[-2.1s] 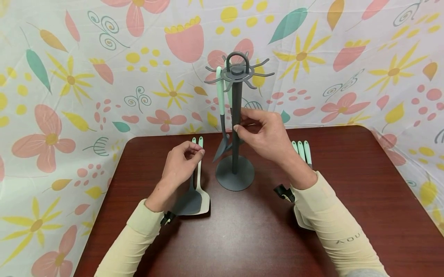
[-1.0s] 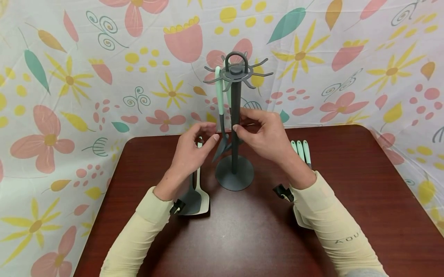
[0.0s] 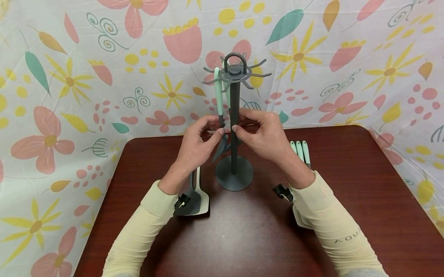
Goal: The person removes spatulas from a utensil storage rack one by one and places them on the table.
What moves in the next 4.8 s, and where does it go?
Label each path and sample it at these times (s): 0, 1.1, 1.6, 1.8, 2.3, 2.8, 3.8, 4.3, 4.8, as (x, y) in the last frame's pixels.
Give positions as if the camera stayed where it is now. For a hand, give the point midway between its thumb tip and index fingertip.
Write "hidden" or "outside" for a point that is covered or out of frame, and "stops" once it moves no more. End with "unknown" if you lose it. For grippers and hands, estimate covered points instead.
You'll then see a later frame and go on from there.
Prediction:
gray spatula with mint handle: (221, 123) (220, 123) (217, 121) (216, 121) (215, 121) (210, 120) (199, 123) (194, 124) (191, 127)
left hand: (230, 125) (229, 127) (225, 126) (225, 125) (223, 125) (219, 125) (208, 129) (204, 130) (201, 133)

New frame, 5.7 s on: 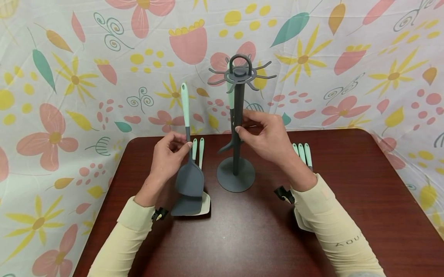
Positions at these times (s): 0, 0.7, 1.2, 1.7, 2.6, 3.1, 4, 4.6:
gray spatula with mint handle: (188, 136) (187, 142) (188, 148) (187, 154) (186, 163) (187, 167) (190, 170) (190, 170)
left hand: (197, 141) (196, 147) (196, 151) (195, 156) (194, 163) (193, 166) (195, 171) (195, 172)

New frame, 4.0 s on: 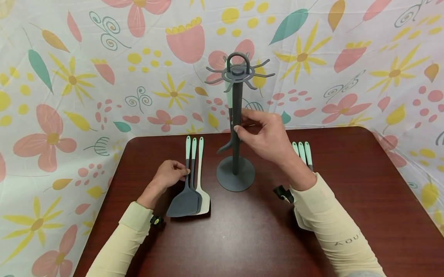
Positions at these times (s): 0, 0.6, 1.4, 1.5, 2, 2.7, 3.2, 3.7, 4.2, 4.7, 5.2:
left hand: (195, 170) (195, 172) (193, 171) (192, 169) (192, 153) (203, 139) (215, 132) (227, 127) (235, 121) (240, 120) (239, 121)

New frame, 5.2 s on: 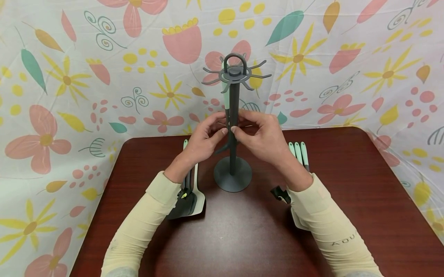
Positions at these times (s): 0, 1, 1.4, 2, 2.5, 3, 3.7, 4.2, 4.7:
gray spatula with mint handle: (228, 117) (226, 115) (224, 114) (223, 113) (219, 111) (213, 112) (203, 113) (193, 113) (179, 123)
left hand: (236, 122) (234, 120) (233, 119) (231, 116) (228, 116) (221, 117) (212, 121) (203, 122) (188, 128)

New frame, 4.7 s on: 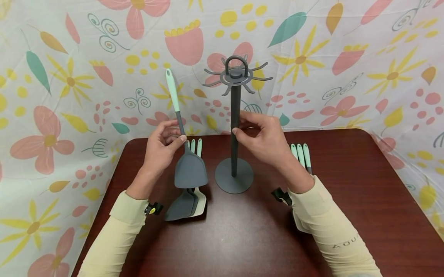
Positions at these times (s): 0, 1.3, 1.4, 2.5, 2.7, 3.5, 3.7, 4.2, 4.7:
gray spatula with mint handle: (180, 125) (172, 155) (173, 157) (175, 170) (175, 171) (178, 173) stops
left hand: (190, 130) (180, 155) (179, 156) (181, 169) (181, 170) (184, 172) (185, 172) stops

